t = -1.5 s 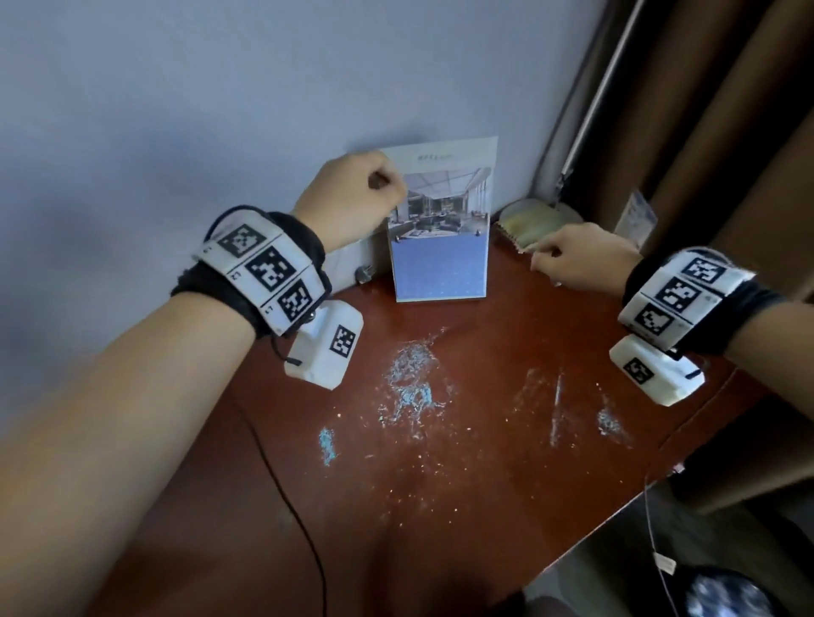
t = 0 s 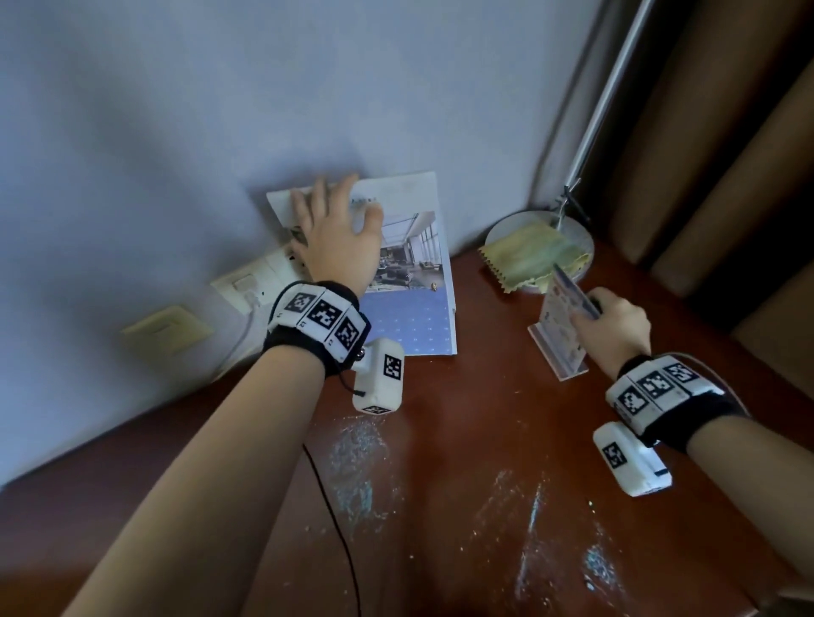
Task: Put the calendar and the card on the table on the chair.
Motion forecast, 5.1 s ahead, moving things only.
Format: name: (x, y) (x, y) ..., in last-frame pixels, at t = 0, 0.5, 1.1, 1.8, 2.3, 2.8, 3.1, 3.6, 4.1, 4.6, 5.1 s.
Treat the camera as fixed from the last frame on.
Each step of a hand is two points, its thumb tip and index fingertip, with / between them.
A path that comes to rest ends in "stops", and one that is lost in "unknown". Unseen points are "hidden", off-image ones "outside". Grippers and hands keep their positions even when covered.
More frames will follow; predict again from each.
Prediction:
blue and white photo calendar: (388, 272) (377, 271) (389, 282) (255, 345) outside outside outside outside outside outside outside
small printed card in stand: (561, 324) (542, 330) (540, 332) (468, 299) (167, 360) outside outside outside outside outside outside
left hand: (371, 204)/(357, 172) (315, 248)/(310, 258) (318, 251)/(321, 259) (107, 241)/(89, 277) outside unknown
right hand: (579, 312)/(580, 313) (561, 318)/(561, 316) (560, 321)/(563, 316) (489, 260)/(506, 261) (208, 289)/(220, 296) outside outside outside outside outside outside

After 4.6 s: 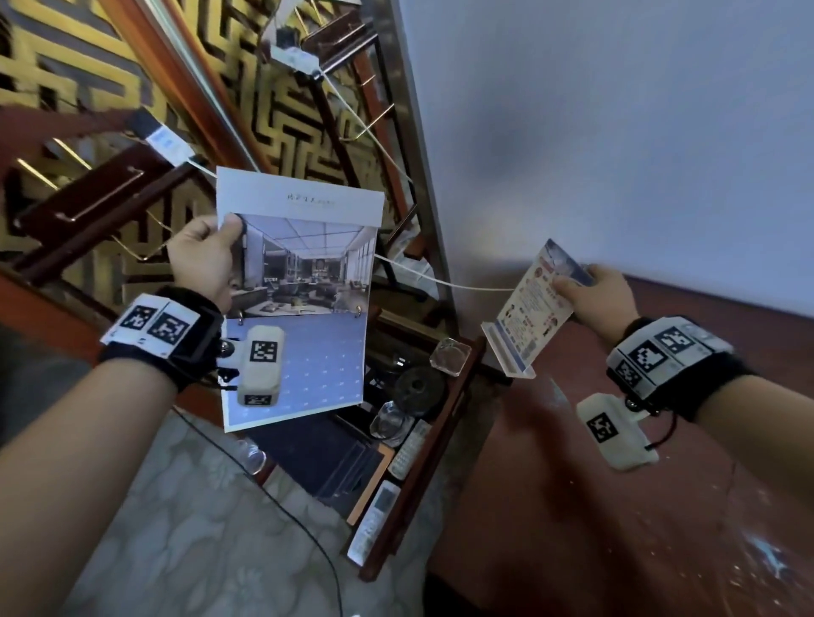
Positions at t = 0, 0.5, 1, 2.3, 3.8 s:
blue and white photo calendar: (300, 304) (248, 280) (212, 280) (241, 330) (259, 381)
small printed card in stand: (534, 309) (447, 316) (394, 321) (363, 334) (342, 339)
left hand: (232, 214)/(233, 233) (201, 230)/(202, 241) (172, 249)/(176, 257) (184, 302)/(195, 299) (187, 348)/(192, 351)
right hand: (552, 277)/(560, 283) (453, 296)/(463, 297) (402, 304)/(411, 309) (369, 335)/(367, 327) (319, 368)/(315, 375)

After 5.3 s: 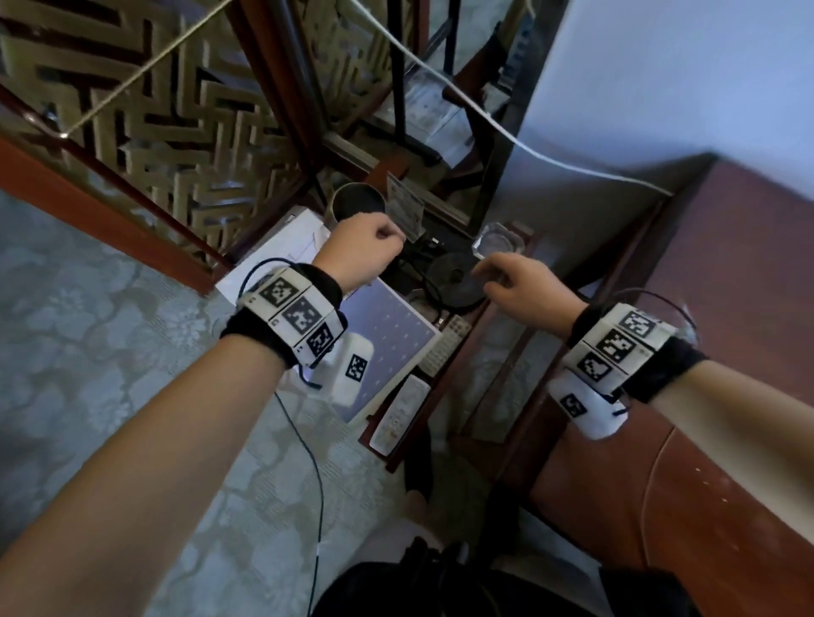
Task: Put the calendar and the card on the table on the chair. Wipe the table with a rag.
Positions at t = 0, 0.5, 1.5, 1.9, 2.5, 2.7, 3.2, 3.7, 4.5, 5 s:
left hand: (399, 231)/(406, 238) (675, 219)/(692, 239) outside outside outside outside outside outside outside outside
right hand: (485, 283)/(470, 272) (727, 326)/(700, 314) outside outside outside outside outside outside outside outside

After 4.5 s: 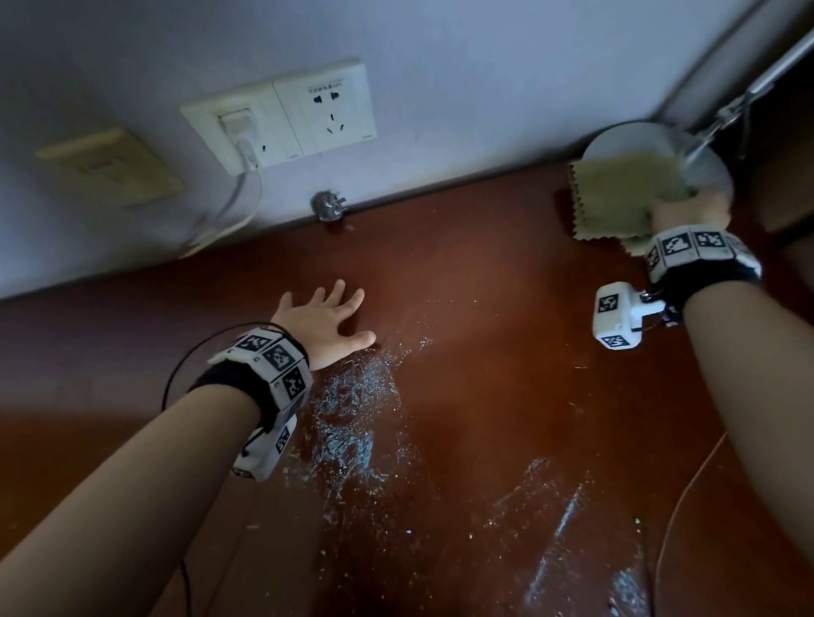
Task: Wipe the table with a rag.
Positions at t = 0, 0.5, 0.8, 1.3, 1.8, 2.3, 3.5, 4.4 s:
yellow-green rag: (627, 197) (528, 285) (426, 353) (323, 400) (200, 512) (28, 504) outside outside
left hand: (374, 331)/(362, 289) (408, 295)/(398, 266) (396, 325)/(330, 220) (309, 460)/(265, 321) (170, 470)/(169, 435) outside outside outside
right hand: (653, 201)/(685, 194) (558, 271)/(568, 224) (457, 319)/(470, 253) (340, 327)/(372, 260) (186, 512)/(192, 480) (32, 472)/(43, 460) (97, 379)/(120, 332) (109, 384)/(119, 330)

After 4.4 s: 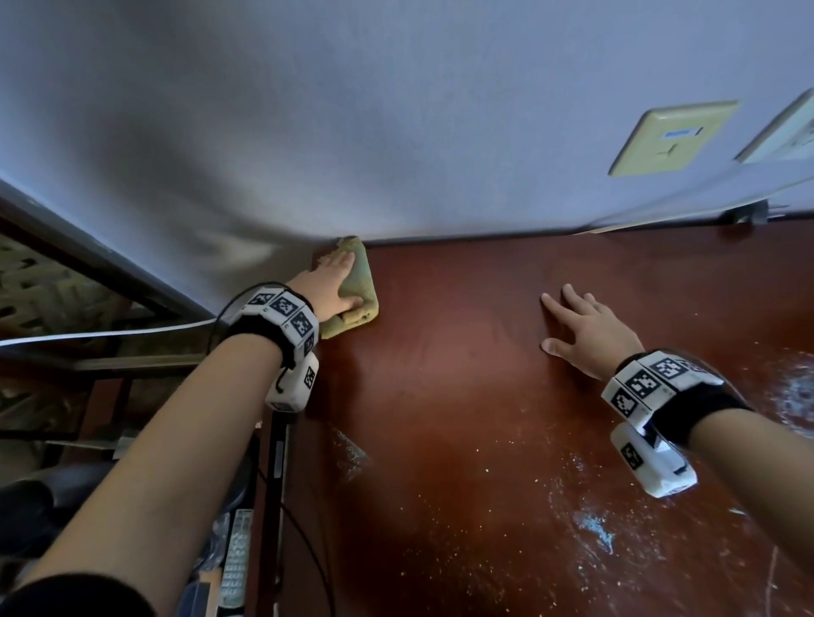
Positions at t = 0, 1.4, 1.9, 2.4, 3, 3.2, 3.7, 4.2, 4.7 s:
yellow-green rag: (348, 288) (455, 352) (372, 277) (404, 360) (344, 298) (351, 344) (345, 346) (426, 276) (479, 422)
left hand: (363, 298)/(350, 250) (441, 376)/(478, 329) (375, 299)/(388, 249) (383, 381)/(429, 338) (343, 324)/(353, 270) (349, 374)/(362, 311) (350, 372)/(353, 312) (430, 300)/(441, 251) (442, 448)/(503, 421)

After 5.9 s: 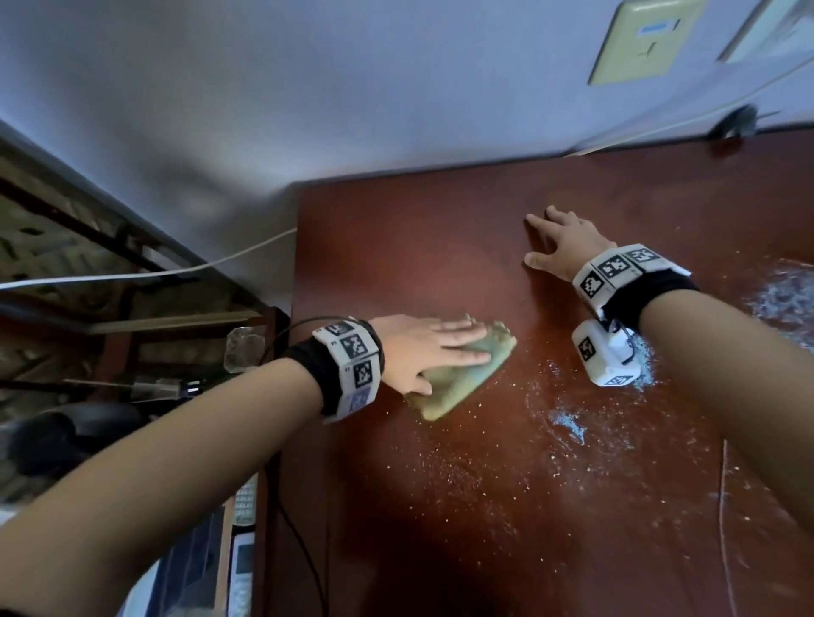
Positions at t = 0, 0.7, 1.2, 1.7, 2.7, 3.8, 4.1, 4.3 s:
yellow-green rag: (460, 369) (341, 335) (414, 356) (309, 348) (449, 381) (424, 393) (418, 361) (387, 348)
left hand: (432, 387)/(490, 352) (328, 372)/(347, 301) (405, 389)/(421, 322) (311, 383)/(298, 314) (442, 414)/(460, 345) (423, 419)/(433, 353) (417, 383)/(423, 318) (388, 370)/(390, 310)
right hand: (524, 255)/(529, 210) (517, 286)/(519, 236) (516, 289)/(519, 237) (516, 288)/(520, 237) (527, 292)/(529, 249) (745, 614)/outside (749, 610)/(804, 594) (740, 608)/(798, 595)

